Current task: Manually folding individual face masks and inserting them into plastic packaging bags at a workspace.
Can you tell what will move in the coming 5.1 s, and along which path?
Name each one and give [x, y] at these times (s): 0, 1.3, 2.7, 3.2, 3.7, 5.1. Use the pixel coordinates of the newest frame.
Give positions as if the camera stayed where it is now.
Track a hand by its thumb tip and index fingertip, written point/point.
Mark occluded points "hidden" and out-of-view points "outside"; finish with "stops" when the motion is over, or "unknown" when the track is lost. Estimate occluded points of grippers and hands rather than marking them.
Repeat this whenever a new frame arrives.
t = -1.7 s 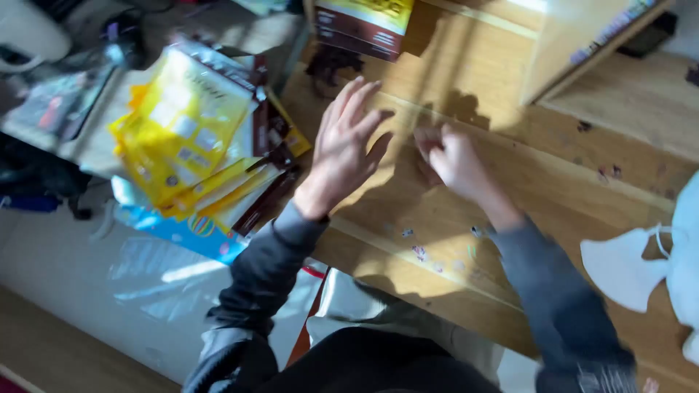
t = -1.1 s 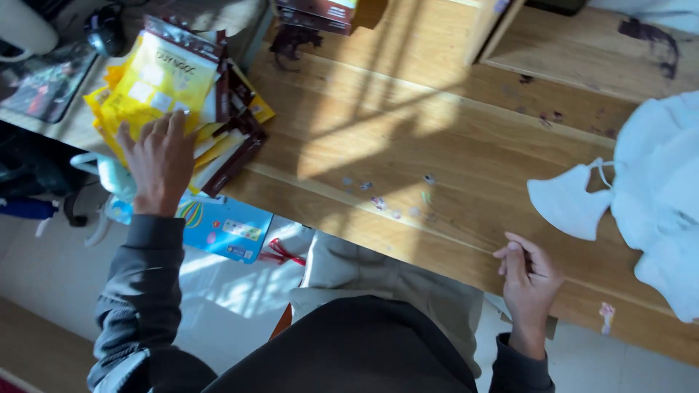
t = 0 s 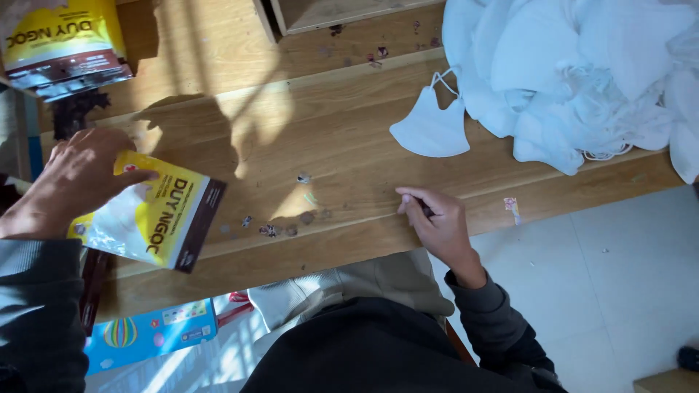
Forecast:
white face mask (growing into a stack): [430, 129] [335, 124] [334, 151] [336, 146] [310, 145] [317, 134]
white face mask: hidden [495, 42] [530, 42] [644, 28] [321, 140] hidden
left hand: [153, 177]/[134, 144] [312, 121]/[321, 117] [306, 130]/[330, 116] [306, 128]/[321, 115] [266, 103]/[309, 101] [289, 118]/[302, 116]
right hand: [407, 197]/[397, 190] [333, 117]/[334, 75] [527, 39]/[567, 4] outside [337, 117]/[330, 106] [346, 115]/[344, 121]

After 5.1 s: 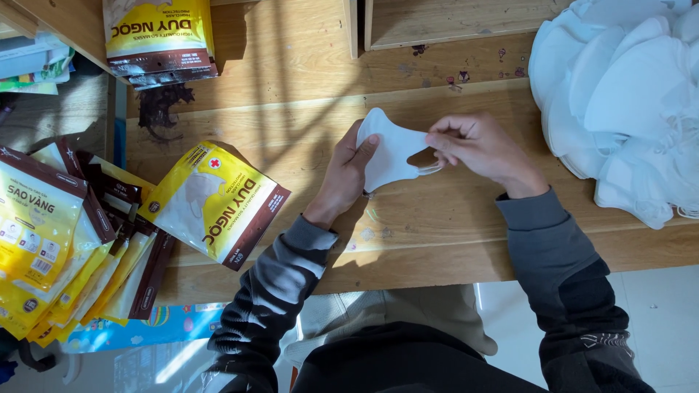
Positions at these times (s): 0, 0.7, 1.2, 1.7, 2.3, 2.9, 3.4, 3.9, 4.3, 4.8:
white face mask (growing into a stack): [389, 151] [387, 159] [398, 160] [405, 166] [402, 159] [382, 142] [397, 162] [397, 161] [397, 160] [394, 156]
white face mask: [631, 87] [631, 87] [631, 87] [648, 87] outside [401, 173] hidden hidden hidden hidden
left hand: [371, 134]/[384, 132] [384, 141]/[386, 118] [400, 142]/[410, 142] [402, 153]/[421, 142] [397, 148]/[415, 137] [390, 137]/[406, 124] [370, 130]/[412, 135] [399, 146]/[409, 136] [395, 140]/[411, 124] [392, 133]/[403, 128]
right hand: [432, 138]/[428, 143] [405, 138]/[399, 138] [482, 98]/[477, 87] [640, 88]/[693, 60] outside [414, 155]/[413, 146] [411, 139]/[408, 135] [416, 142]/[411, 130] [430, 144]/[428, 137] [416, 166]/[420, 134]

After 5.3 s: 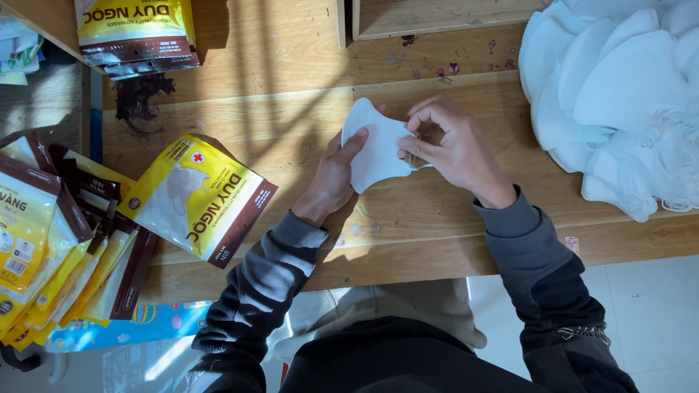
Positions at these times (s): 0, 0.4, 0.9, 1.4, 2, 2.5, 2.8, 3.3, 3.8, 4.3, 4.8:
left hand: [369, 130]/[386, 110] [365, 126]/[383, 122] [359, 122]/[377, 125] [361, 126]/[378, 99] [363, 129]/[380, 106] [357, 125]/[378, 108] [359, 125]/[380, 108] [364, 130]/[388, 121] [363, 126]/[384, 125] [361, 121]/[375, 125] [363, 121]/[385, 106]
right hand: [397, 148]/[409, 133] [408, 120]/[409, 121] [408, 129]/[409, 120] [392, 139]/[399, 120] [397, 135]/[401, 120] [397, 130]/[396, 119] [396, 133]/[397, 125] [385, 130]/[382, 132] [407, 125]/[401, 128] [433, 102]/[430, 91] [504, 70]/[495, 62]

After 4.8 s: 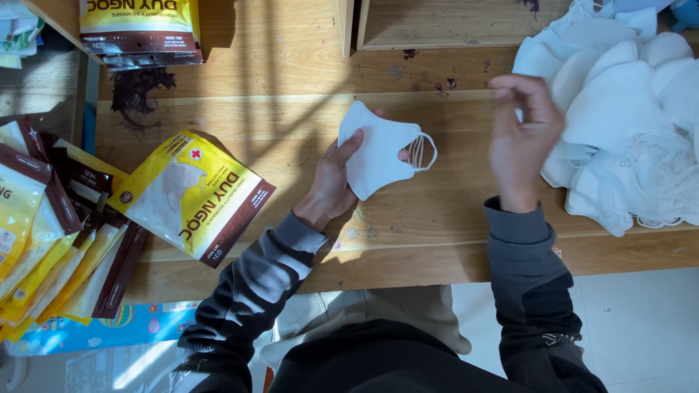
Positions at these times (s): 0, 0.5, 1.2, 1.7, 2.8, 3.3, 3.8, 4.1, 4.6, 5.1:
white face mask (growing into a stack): [375, 148] [386, 152] [392, 158] [380, 156] [378, 153] [361, 140] [377, 155] [377, 154] [372, 150] [368, 146]
white face mask: [608, 107] [608, 107] [608, 107] [608, 107] [676, 93] [382, 157] hidden hidden hidden hidden
left hand: [369, 126]/[390, 113] [387, 139]/[402, 117] [391, 155]/[404, 145] [373, 133]/[388, 121] [374, 134]/[383, 122] [348, 113]/[391, 123] [350, 117]/[396, 126] [389, 142]/[394, 132] [372, 127]/[379, 126] [367, 124]/[376, 121]
right hand: [502, 87]/[495, 79] [515, 123]/[509, 113] [396, 141]/[396, 125] [548, 102]/[557, 85] [641, 104]/outside [386, 137]/[390, 133] [384, 135]/[399, 130] [382, 137]/[398, 132] [400, 126]/[400, 124] [426, 109]/[420, 99]

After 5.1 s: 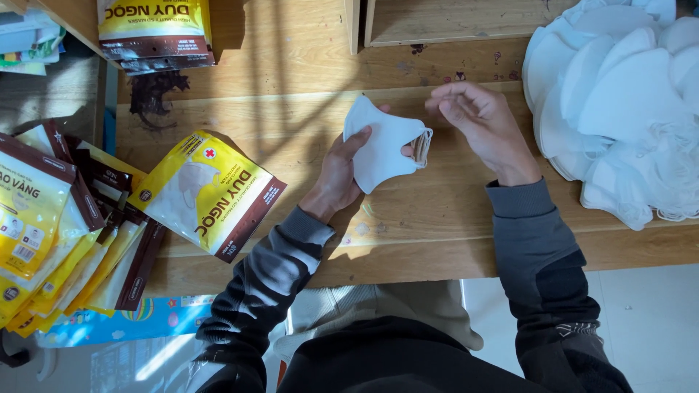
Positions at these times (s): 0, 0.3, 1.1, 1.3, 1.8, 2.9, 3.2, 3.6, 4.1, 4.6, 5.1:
white face mask (growing into a stack): [378, 144] [382, 151] [382, 149] [378, 144] [378, 150] [381, 149] [381, 144] [382, 152] [384, 157] [392, 163] [388, 153]
white face mask: [625, 96] [625, 96] [625, 96] [625, 96] [634, 92] outside [598, 115] [433, 183] [392, 162] hidden hidden
left hand: [377, 122]/[385, 119] [381, 133]/[386, 128] [386, 126]/[390, 122] [379, 122]/[385, 115] [381, 122]/[388, 117] [369, 124]/[394, 116] [364, 121]/[393, 114] [370, 121]/[398, 121] [368, 112]/[408, 123] [388, 144]/[405, 143] [388, 128]/[398, 128]
right hand: [435, 106]/[429, 96] [402, 130]/[395, 118] [401, 126]/[399, 119] [451, 103]/[447, 91] [645, 93]/[685, 80] outside unknown

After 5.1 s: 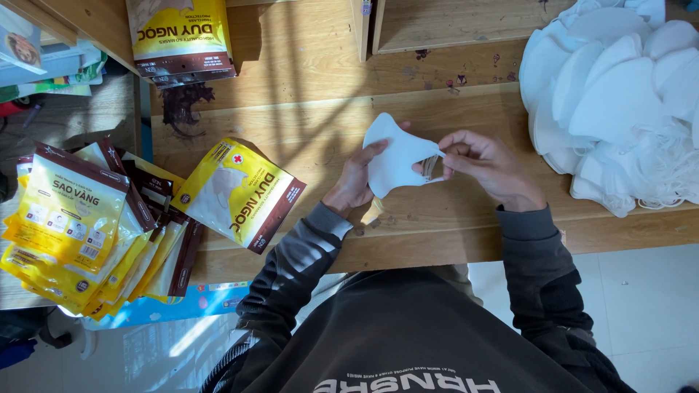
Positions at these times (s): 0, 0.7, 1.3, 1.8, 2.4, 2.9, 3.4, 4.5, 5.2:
white face mask: [612, 100] [612, 100] [612, 100] [612, 100] [612, 100] [612, 100] [619, 101] [653, 102] [395, 160]
left hand: [395, 136]/[404, 133] [395, 135]/[402, 133] [401, 141]/[409, 132] [409, 151]/[415, 142] [396, 131]/[409, 127] [403, 135]/[409, 129] [388, 137]/[403, 123] [392, 130]/[400, 126] [374, 126]/[404, 134]
right hand: [445, 158]/[439, 149] [453, 154]/[447, 146] [451, 147]/[452, 128] [419, 154]/[418, 145] [436, 146]/[433, 137] [453, 154]/[449, 142] [619, 88]/[657, 75] [668, 75]/[678, 90] [401, 134]/[408, 137]

